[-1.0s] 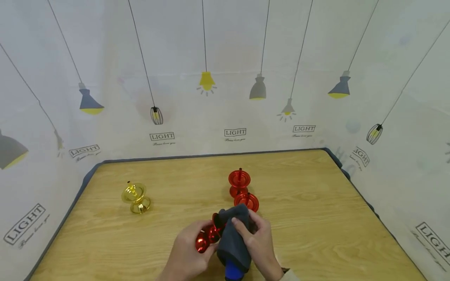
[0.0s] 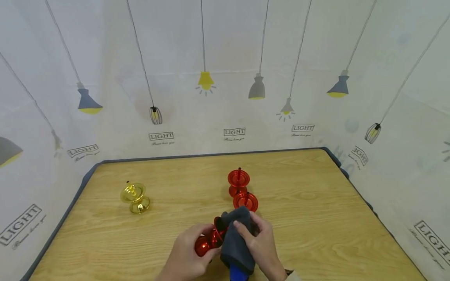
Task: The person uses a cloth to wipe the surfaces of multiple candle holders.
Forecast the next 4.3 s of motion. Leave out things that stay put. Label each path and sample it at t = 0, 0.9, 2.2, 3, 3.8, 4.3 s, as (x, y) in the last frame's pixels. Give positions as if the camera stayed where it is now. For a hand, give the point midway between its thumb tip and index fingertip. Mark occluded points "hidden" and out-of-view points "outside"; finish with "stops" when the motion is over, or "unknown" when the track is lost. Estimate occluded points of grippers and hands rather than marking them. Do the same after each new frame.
dark gray-blue cloth: (237, 240) (236, 234) (228, 228) (226, 233) (220, 230) (225, 230)
left hand: (221, 234) (211, 229) (218, 229) (216, 227) stops
right hand: (234, 213) (237, 210) (226, 217) (226, 220) (220, 220) (223, 216)

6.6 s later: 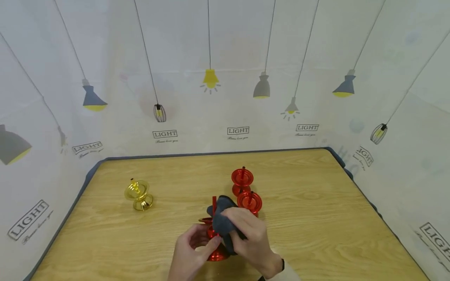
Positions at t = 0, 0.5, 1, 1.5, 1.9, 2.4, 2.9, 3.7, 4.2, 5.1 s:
dark gray-blue cloth: (224, 222) (227, 224) (230, 223) (228, 226) (231, 228) (223, 227) (230, 230) (228, 229) (230, 237) (231, 243)
left hand: (218, 225) (218, 224) (219, 223) (217, 224) (218, 227) (217, 229) (217, 231) (214, 224) (212, 217) (214, 223)

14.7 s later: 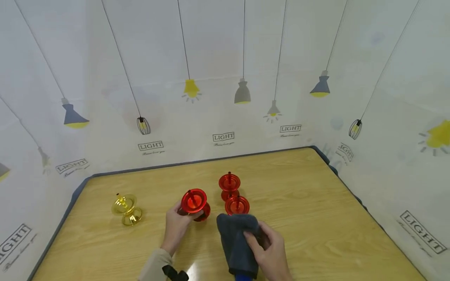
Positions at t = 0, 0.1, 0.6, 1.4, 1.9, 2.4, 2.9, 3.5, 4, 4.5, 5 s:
red candle holder: (196, 204) (199, 200) (203, 191) stops
gold candle holder: (127, 209) (127, 209) (127, 209) (127, 209) (134, 209) (189, 227) (209, 238) (210, 263) (211, 247) (210, 255) (212, 247)
dark gray-blue cloth: (238, 243) (239, 244) (241, 247) (227, 249) (227, 248) (227, 239) (235, 243) (233, 250) (232, 246) stops
left hand: (201, 200) (202, 196) (207, 187) (124, 201) (136, 203) (195, 219) (216, 238) (219, 246) stops
right hand: (243, 222) (243, 226) (246, 231) (231, 233) (231, 235) (237, 217) (237, 223) (230, 235) (230, 225) (229, 226) (232, 221)

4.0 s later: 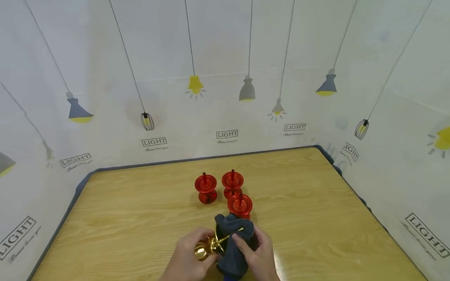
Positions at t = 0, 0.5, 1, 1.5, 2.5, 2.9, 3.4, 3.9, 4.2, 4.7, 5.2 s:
gold candle holder: (213, 244) (212, 252) (214, 244) (214, 250) (215, 248) (216, 262) (205, 236) (207, 242) stops
dark gray-blue cloth: (234, 244) (234, 245) (236, 242) (236, 243) (237, 243) (236, 249) (229, 233) (223, 235) (227, 238) (220, 233) (223, 238)
left hand: (220, 241) (218, 242) (220, 241) (220, 241) (224, 243) (223, 250) (210, 231) (212, 235) (210, 239) (212, 237) (212, 234)
right hand: (233, 223) (232, 223) (235, 219) (233, 220) (234, 220) (232, 229) (226, 222) (219, 224) stops

